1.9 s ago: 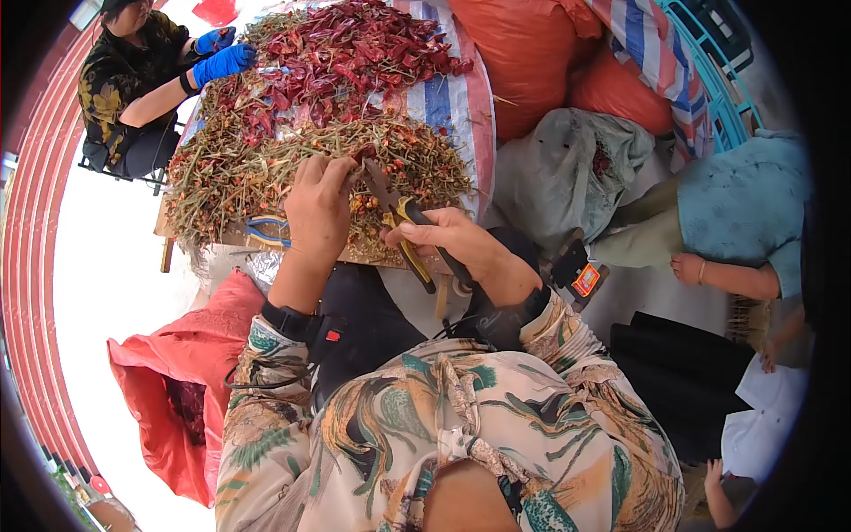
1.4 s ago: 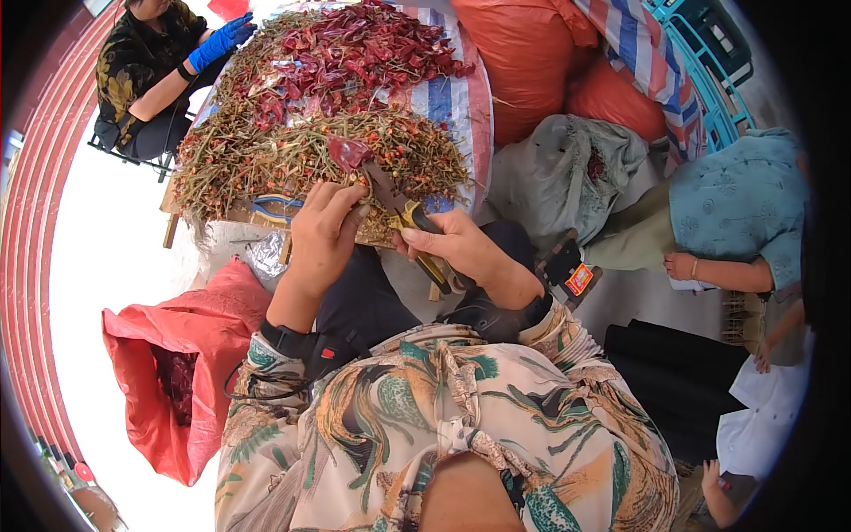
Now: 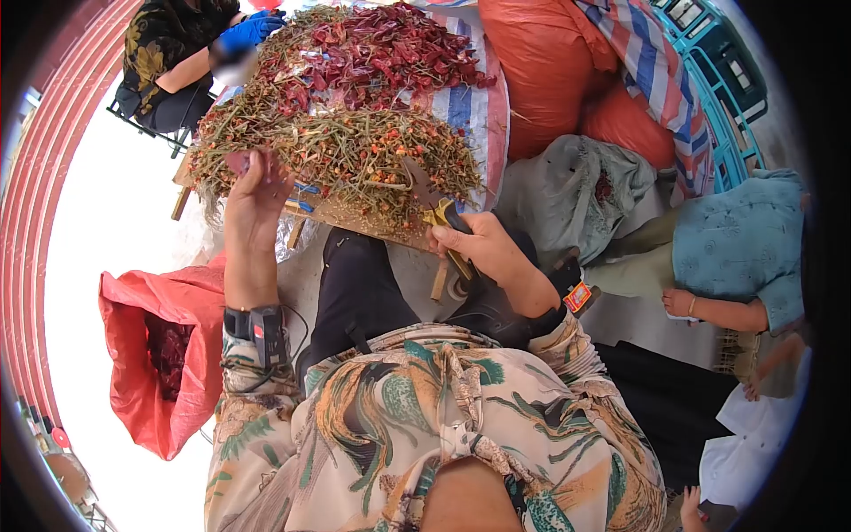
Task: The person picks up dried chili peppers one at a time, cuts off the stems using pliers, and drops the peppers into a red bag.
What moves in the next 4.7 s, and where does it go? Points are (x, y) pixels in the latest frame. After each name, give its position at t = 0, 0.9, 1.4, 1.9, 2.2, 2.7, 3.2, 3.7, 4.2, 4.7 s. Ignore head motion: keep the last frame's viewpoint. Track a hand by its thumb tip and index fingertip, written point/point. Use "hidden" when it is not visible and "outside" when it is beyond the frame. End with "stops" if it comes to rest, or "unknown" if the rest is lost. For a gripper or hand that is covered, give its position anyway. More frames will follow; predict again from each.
yellow and black pliers: (441, 214) (430, 174) (443, 186) (451, 186) (447, 167) (450, 164) (432, 168) (428, 190) (422, 205) (424, 212)
dried red chili pepper: hidden hidden hidden hidden hidden (368, 85) (343, 84) (346, 113) (359, 125) (363, 131)
left hand: (251, 157)/(261, 152) (327, 208)/(322, 194) (411, 149)/(408, 124) (372, 112)/(366, 102) (364, 66)/(356, 61) (359, 86)/(355, 84) (348, 91)/(346, 87) (343, 111)/(349, 115) (366, 123)/(366, 129) (369, 131)/(357, 143)
right hand: (437, 233)/(433, 242) (437, 169)/(410, 184) (432, 186)/(415, 195) (452, 193)/(436, 198) (450, 181)/(437, 185) (452, 176)/(439, 182) (430, 182)/(421, 189) (423, 211)/(420, 215) (425, 227)/(412, 230) (427, 224)/(421, 247)

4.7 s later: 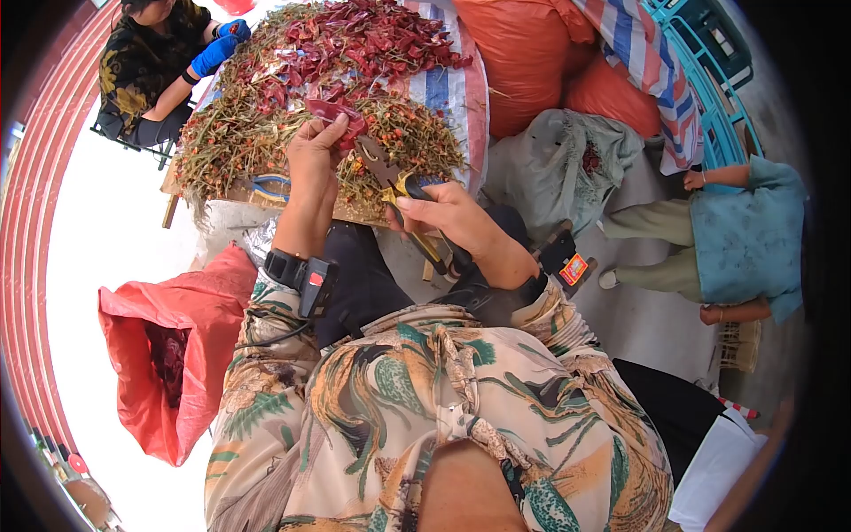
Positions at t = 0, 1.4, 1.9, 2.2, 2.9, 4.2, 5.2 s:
yellow and black pliers: (400, 189) (403, 194) (411, 176) (416, 165) (423, 173) (441, 191) (427, 198)
dried red chili pepper: (335, 117) (135, 345) hidden hidden hidden hidden hidden
bright red dried chili pepper: hidden hidden hidden hidden hidden (347, 103) (358, 142)
left hand: (341, 117)/(330, 129) (118, 356)/(123, 345) (226, 211)/(246, 203) (342, 147)/(326, 127) (373, 136)/(370, 131) (341, 112)/(333, 106) (343, 153)/(337, 149)
right hand: (403, 201)/(401, 224) (401, 199)/(400, 216) (410, 181)/(414, 203) (415, 174)/(408, 184) (422, 185)/(415, 195) (441, 203)/(434, 213) (428, 216)/(420, 218)

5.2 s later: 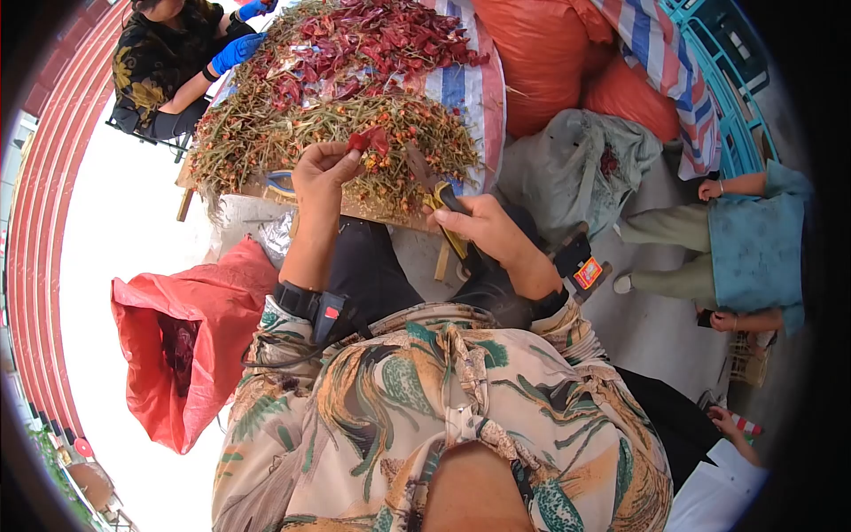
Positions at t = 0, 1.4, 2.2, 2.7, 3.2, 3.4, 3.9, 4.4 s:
yellow and black pliers: (439, 198) (447, 195) (438, 186) (440, 188) (451, 186) (450, 182) (435, 178) (409, 166)
bright red dried chili pepper: (370, 141) (364, 115) (391, 136) (393, 140) (365, 147) (344, 155) (188, 229) hidden
left hand: (354, 151)/(348, 147) (341, 119)/(335, 119) (376, 133)/(365, 133) (375, 136)/(370, 140) (341, 142)/(335, 145) (319, 159)/(318, 160) (184, 255)/(187, 244) (175, 277)/(186, 263)
right hand: (439, 217)/(431, 218) (446, 213)/(435, 213) (436, 214)/(433, 213) (437, 216)/(447, 217) (444, 210)/(455, 214) (441, 200)/(443, 211) (427, 183)/(421, 190) (416, 169)/(405, 188)

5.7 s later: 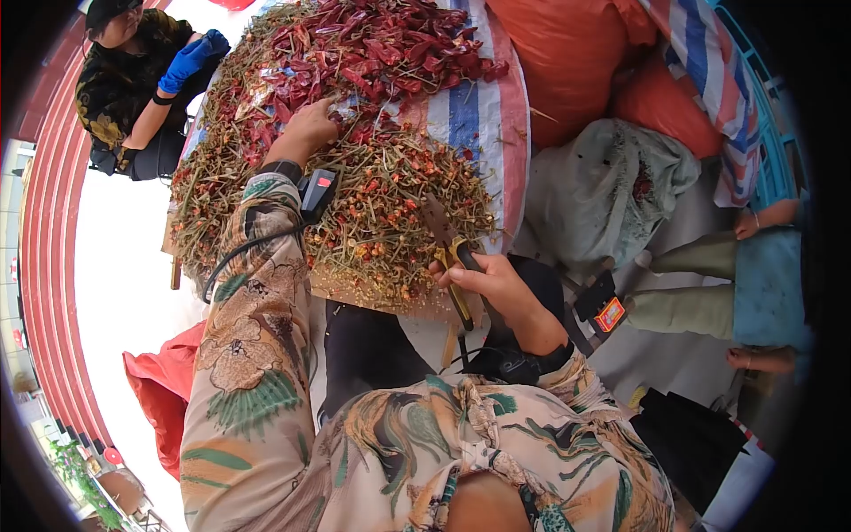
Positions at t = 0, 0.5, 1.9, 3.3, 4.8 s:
yellow and black pliers: (452, 247) (455, 246) (447, 335) (416, 367) (423, 396)
dried red chili pepper: hidden (329, 122) (327, 233) (330, 340) (252, 297)
left hand: (329, 133)/(332, 99) (320, 134)/(327, 114) (328, 245)/(313, 229) (338, 343)/(317, 333) (251, 289)/(259, 294)
right hand: (453, 272)/(439, 277) (456, 262)/(442, 261) (448, 358)/(435, 346) (415, 397)/(429, 380) (418, 414)/(420, 411)

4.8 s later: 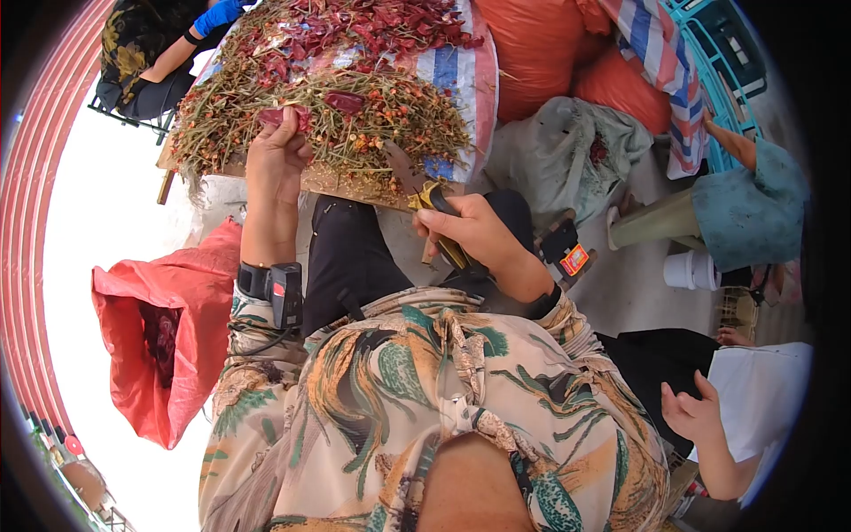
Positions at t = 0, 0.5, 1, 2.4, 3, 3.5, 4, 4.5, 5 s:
yellow and black pliers: (425, 198) (418, 152) (403, 147) (393, 181) (413, 167) (422, 157) (427, 159) (413, 159) (419, 164)
dried red chili pepper: (283, 118) (171, 206) (205, 191) (299, 137) hidden hidden hidden hidden hidden
dark red dried chili pepper: (344, 102) (344, 102) (344, 102) (344, 102) (344, 102) (344, 102) (349, 102) (302, 77) (334, 103)
left hand: (285, 110)/(290, 116) (161, 208)/(172, 198) (188, 199)/(203, 196) (308, 132)/(312, 136) (114, 325)/(122, 308) (300, 153)/(295, 134) (331, 103)/(338, 93) (321, 80)/(329, 82) (357, 109)/(368, 104)
right hand: (422, 214)/(420, 227) (425, 153)/(420, 178) (411, 156)/(394, 168) (398, 208)/(405, 203) (415, 177)/(414, 196) (432, 163)/(424, 182) (434, 169)/(427, 187) (417, 172)/(403, 181) (420, 182)/(407, 185)

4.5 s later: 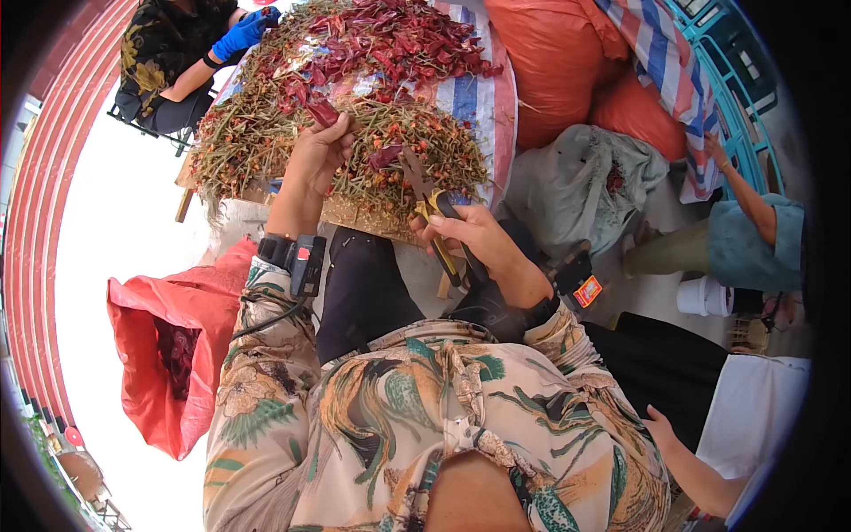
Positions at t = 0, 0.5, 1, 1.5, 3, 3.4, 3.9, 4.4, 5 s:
yellow and black pliers: (431, 205) (437, 211) (425, 219) (431, 224) (453, 233) (453, 229) (450, 229) (447, 241) (498, 201)
dark red dried chili pepper: (322, 112) (354, 146) (354, 175) (363, 187) (370, 208) (371, 206) (368, 197) (371, 193) (333, 191)
left hand: (340, 116)/(349, 118) (376, 153)/(387, 147) (347, 183)/(350, 166) (351, 196)/(357, 179) (377, 209)/(379, 206) (379, 206)/(379, 205) (378, 195)/(376, 197) (376, 190)/(376, 191) (331, 191)/(336, 189)
right hand: (434, 220)/(420, 226) (437, 231)/(425, 231) (428, 252)/(428, 233) (439, 254)/(447, 233) (469, 266)/(476, 247) (472, 264)/(479, 250) (464, 264)/(474, 247) (442, 274)/(453, 271) (489, 219)/(484, 230)

